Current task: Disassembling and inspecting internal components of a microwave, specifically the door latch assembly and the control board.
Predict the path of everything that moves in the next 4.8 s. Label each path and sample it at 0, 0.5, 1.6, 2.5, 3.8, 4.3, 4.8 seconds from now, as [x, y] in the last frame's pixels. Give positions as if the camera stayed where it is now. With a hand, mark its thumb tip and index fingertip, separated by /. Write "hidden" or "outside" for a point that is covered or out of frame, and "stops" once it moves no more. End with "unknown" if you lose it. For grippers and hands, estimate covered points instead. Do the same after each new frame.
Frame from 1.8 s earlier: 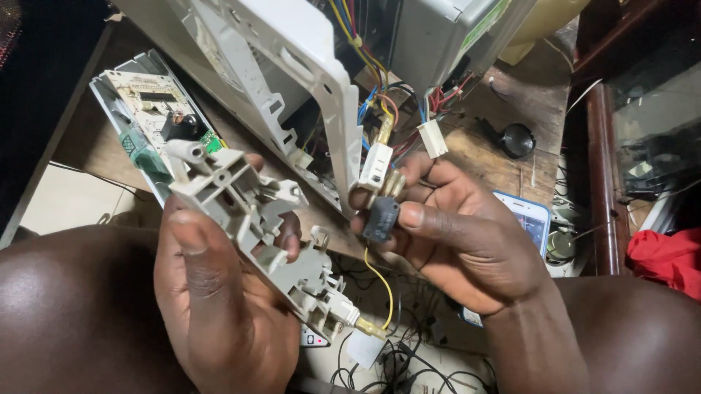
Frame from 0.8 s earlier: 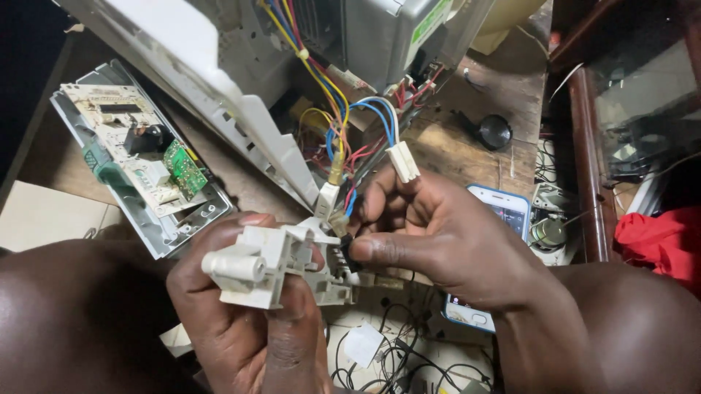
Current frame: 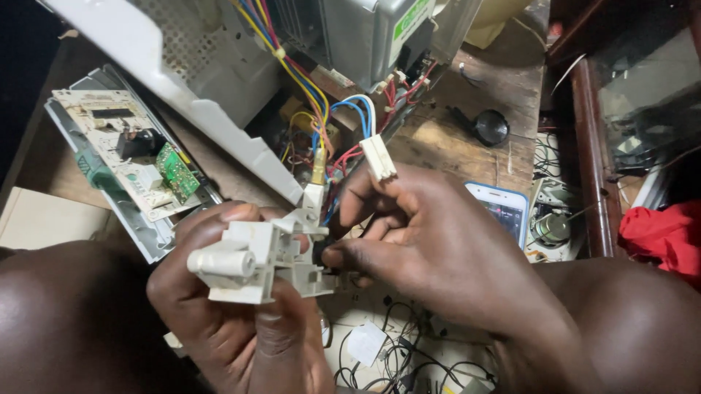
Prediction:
white plastic door latch bracket: [274, 257] [290, 252] [268, 239] [267, 233] [286, 228] [285, 229] [280, 228]
black microswitch: [323, 252] [327, 249] [326, 255] [339, 249] [351, 240] stops
left hand: [276, 293]/[219, 234] [297, 285]/[272, 211] [244, 271]/[236, 191] [222, 243]/[239, 179] [333, 249]/[323, 226] [337, 254]/[314, 207] [336, 253]/[313, 218]
right hand: [353, 250]/[348, 235] [347, 250]/[357, 233] [353, 262]/[366, 233] [356, 259]/[359, 249] [385, 228]/[368, 223] [374, 230]/[356, 223] [376, 255]/[364, 220]

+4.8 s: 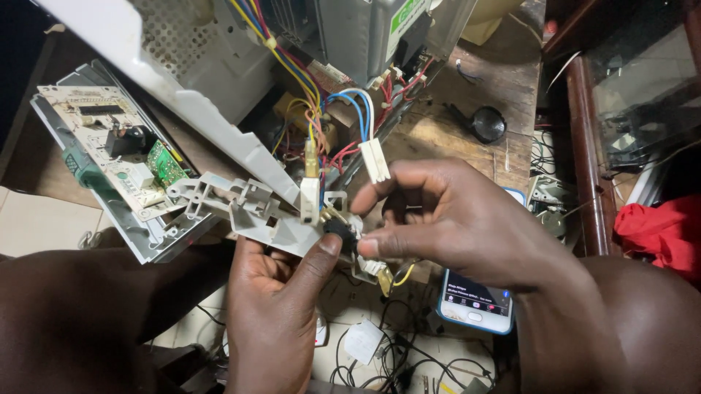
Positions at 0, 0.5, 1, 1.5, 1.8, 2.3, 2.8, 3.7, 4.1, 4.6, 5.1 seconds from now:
white plastic door latch bracket: [272, 224] [271, 225] [274, 227] [274, 223] [272, 215] [268, 206] [266, 198] [276, 200] [276, 204] [276, 217] [279, 218]
left hand: [330, 250]/[306, 213] [327, 250]/[307, 211] [325, 246]/[311, 230] [305, 251]/[308, 238] [312, 267]/[300, 231] [317, 259]/[301, 226] [312, 262]/[291, 230] [323, 277]/[290, 222] [332, 281]/[288, 215] [325, 254]/[300, 216] [326, 254]/[306, 221]
right hand: [371, 252]/[358, 216] [361, 247]/[360, 230] [364, 238]/[359, 234] [359, 246]/[351, 221] [364, 240]/[357, 222] [363, 241]/[352, 212] [356, 246]/[349, 231] [358, 246]/[355, 219] [360, 247]/[353, 232] [387, 240]/[388, 215] [382, 248]/[377, 229]

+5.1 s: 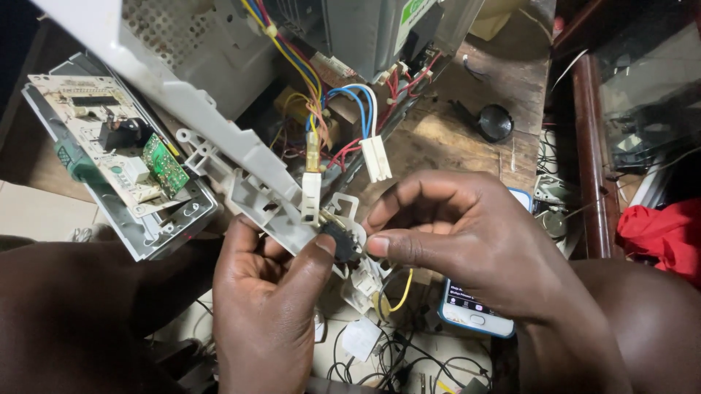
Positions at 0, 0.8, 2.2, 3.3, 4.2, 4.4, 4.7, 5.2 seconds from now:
white plastic door latch bracket: [276, 214] [280, 217] [276, 226] [215, 244] [352, 138] [402, 111] [410, 103] [313, 132]
white microswitch: [311, 195] [311, 195] [311, 195] [329, 227] hidden hidden hidden [362, 184]
left hand: [324, 252]/[304, 218] [322, 250]/[309, 219] [294, 249]/[293, 227] [305, 254]/[248, 227] [379, 243]/[324, 217] [387, 243]/[336, 184] [378, 241]/[350, 180] [368, 236]/[326, 203]
right hand: [382, 248]/[377, 228] [384, 243]/[373, 232] [359, 232]/[355, 215] [342, 253]/[346, 220] [388, 215]/[375, 182] [389, 210]/[371, 176] [390, 208]/[379, 177] [383, 205]/[376, 177]

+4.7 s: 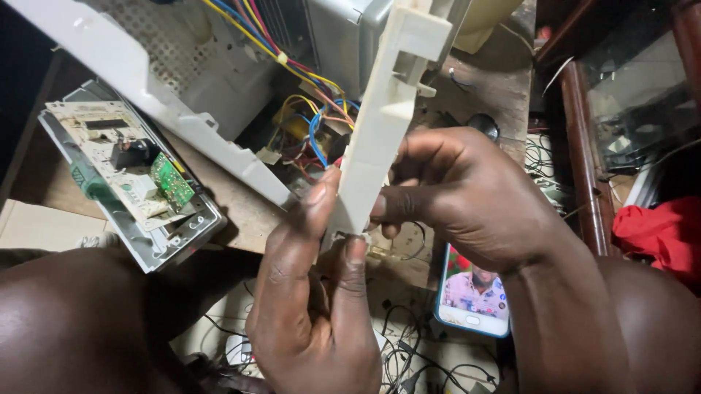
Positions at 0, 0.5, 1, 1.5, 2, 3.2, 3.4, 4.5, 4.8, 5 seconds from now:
white plastic door latch bracket: [383, 120] [300, 152] [305, 138] [287, 153] [281, 133] [282, 123] [283, 122] [293, 116] [299, 117] [302, 116]
white microswitch: hidden [348, 197] [352, 194] [361, 200] [352, 193] [348, 186] hidden hidden [351, 181] [353, 180]
white plug connector with blue and white wires: [371, 172] [371, 172] [371, 172] [371, 172] [371, 172] [336, 159] [340, 156] [341, 156] [374, 168] [374, 168]
left hand: [364, 250]/[332, 195] [357, 246]/[316, 217] [358, 247]/[317, 195] [380, 243]/[348, 197] [369, 241]/[341, 197] [376, 232]/[345, 176] [375, 231]/[338, 177] [371, 223]/[343, 172] [370, 224]/[349, 172] [373, 243]/[333, 173]
right hand: [378, 218]/[366, 189] [369, 215]/[362, 189] [378, 199]/[361, 181] [386, 196]/[372, 163] [382, 209]/[374, 192] [380, 193]/[357, 165] [381, 198]/[355, 177] [387, 190]/[358, 177] [377, 184]/[376, 154] [379, 179]/[374, 150]

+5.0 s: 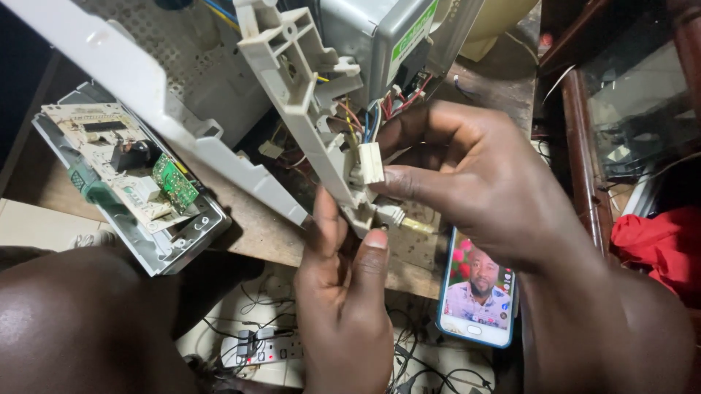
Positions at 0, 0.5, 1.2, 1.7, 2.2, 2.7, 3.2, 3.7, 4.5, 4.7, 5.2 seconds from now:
white plastic door latch bracket: [312, 120] [318, 126] [319, 132] [321, 128] [326, 135] [329, 134] [324, 136] [325, 136] [319, 133] [328, 134] [326, 134]
white microswitch: [361, 186] [366, 192] [375, 192] [370, 192] [370, 199] [370, 197] [371, 196] [372, 194] [367, 203] stops
left hand: [379, 249]/[341, 178] [395, 231]/[357, 179] [384, 218]/[367, 181] [384, 219]/[363, 181] [388, 228]/[359, 187] [388, 227]/[363, 182] [387, 226]/[360, 180] [391, 225]/[368, 184] [369, 244]/[358, 189] [370, 246]/[356, 192] [370, 253]/[350, 196]
right hand: [387, 186]/[382, 156] [387, 195]/[387, 179] [417, 196]/[405, 184] [385, 206]/[388, 130] [382, 215]/[385, 171] [389, 217]/[389, 172] [384, 212]/[363, 161] [416, 208]/[419, 157] [386, 221]/[381, 168] [393, 221]/[385, 177] [394, 222]/[380, 188]

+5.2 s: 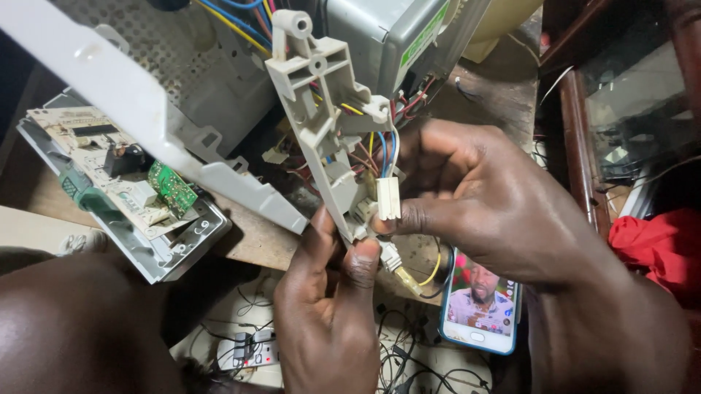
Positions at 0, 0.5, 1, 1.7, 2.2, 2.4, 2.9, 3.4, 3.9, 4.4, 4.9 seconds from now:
white plastic door latch bracket: [326, 134] [334, 131] [339, 129] [323, 134] [306, 156] [304, 152] [295, 168] [305, 153] [318, 138] [320, 136] [326, 138]
white microswitch: [368, 210] [373, 208] [376, 212] [380, 211] [373, 204] [375, 202] [368, 201] [376, 190] [390, 188] [395, 191] [396, 193]
white plug connector with blue and white wires: [388, 198] [388, 198] [388, 198] [388, 198] [406, 169] [414, 158] [428, 149] [415, 150] stops
left hand: [371, 257]/[351, 197] [375, 253]/[358, 202] [383, 252]/[366, 193] [378, 251]/[374, 199] [387, 250]/[380, 208] [381, 247]/[379, 220] [381, 244]/[377, 204] [394, 262]/[370, 238] [393, 254]/[381, 215] [388, 257]/[386, 214] [385, 262]/[379, 229]
right hand: [397, 225]/[382, 190] [398, 225]/[386, 189] [396, 226]/[388, 194] [440, 204]/[420, 163] [406, 208]/[398, 158] [408, 192]/[409, 143] [430, 179]/[435, 146] [396, 236]/[438, 176] [415, 250]/[408, 193] [430, 259]/[410, 187] [437, 253]/[414, 183]

